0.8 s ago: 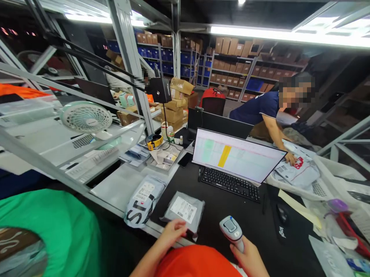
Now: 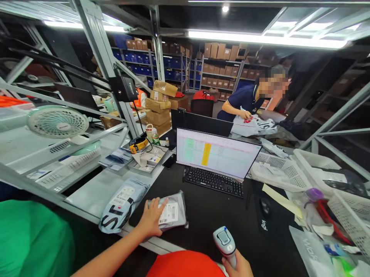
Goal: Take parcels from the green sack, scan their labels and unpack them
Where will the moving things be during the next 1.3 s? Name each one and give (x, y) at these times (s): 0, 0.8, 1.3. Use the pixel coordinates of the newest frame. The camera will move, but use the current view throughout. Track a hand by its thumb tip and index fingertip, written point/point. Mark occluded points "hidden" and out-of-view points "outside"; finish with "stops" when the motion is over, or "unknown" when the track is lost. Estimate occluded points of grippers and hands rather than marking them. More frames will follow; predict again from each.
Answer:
handheld barcode scanner: (225, 244) (220, 225) (215, 218)
small light gray parcel with white label: (170, 212) (187, 219) (188, 220)
left hand: (158, 233)/(166, 199) (177, 225)/(171, 227) (178, 225)/(173, 225)
right hand: (224, 258)/(222, 249) (217, 235)/(218, 235) (209, 222)/(210, 223)

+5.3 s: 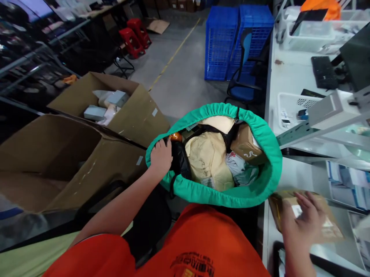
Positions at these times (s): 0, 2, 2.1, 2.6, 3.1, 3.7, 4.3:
brown cardboard box with white label: (305, 217) (282, 187) stops
dark gray poly mailer with white label: hidden (341, 232) (339, 230) (334, 199) stops
black plastic parcel with crumpled label: (180, 159) (180, 159) (180, 159) (180, 159) (182, 171) (188, 165) (347, 239)
large beige soft parcel: (208, 160) (230, 167) (224, 166) (220, 169) stops
left hand: (172, 156)/(170, 140) (224, 171)/(221, 162) (217, 167)/(213, 158) (194, 162)/(186, 153) (188, 167)/(177, 158) (179, 160)/(174, 163) (317, 215)/(290, 177)
right hand: (280, 197)/(287, 189) (321, 235)/(314, 229) (310, 228)/(306, 222) (301, 202)/(291, 202) (299, 214)/(291, 207) (294, 218)/(287, 207) (346, 259)/(354, 247)

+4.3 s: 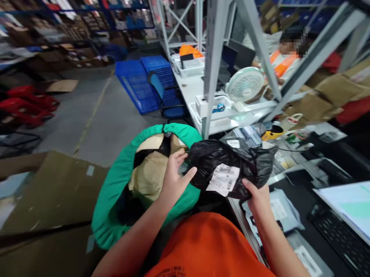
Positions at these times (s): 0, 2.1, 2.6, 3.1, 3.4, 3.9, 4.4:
black plastic parcel with crumpled label: (230, 168) (258, 181) stops
black plastic parcel with large barcode label: (165, 146) (165, 146) (167, 144) (167, 146) (150, 152) (192, 169) (239, 193)
left hand: (195, 165)/(188, 154) (168, 146)/(170, 140) (158, 149)/(166, 147) (158, 152)/(166, 152) (148, 164)/(159, 156) (166, 168)/(166, 151) (216, 183)/(217, 176)
right hand: (238, 179)/(246, 170) (265, 202)/(267, 194) unknown

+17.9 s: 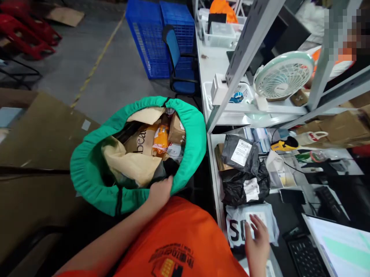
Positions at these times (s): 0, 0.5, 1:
large green sack: (139, 154) (135, 148) (156, 154)
left hand: (171, 189)/(173, 180) (156, 180)/(157, 176) (185, 204)/(187, 203)
right hand: (248, 223)/(249, 216) (234, 211)/(232, 206) (180, 181)/(172, 180)

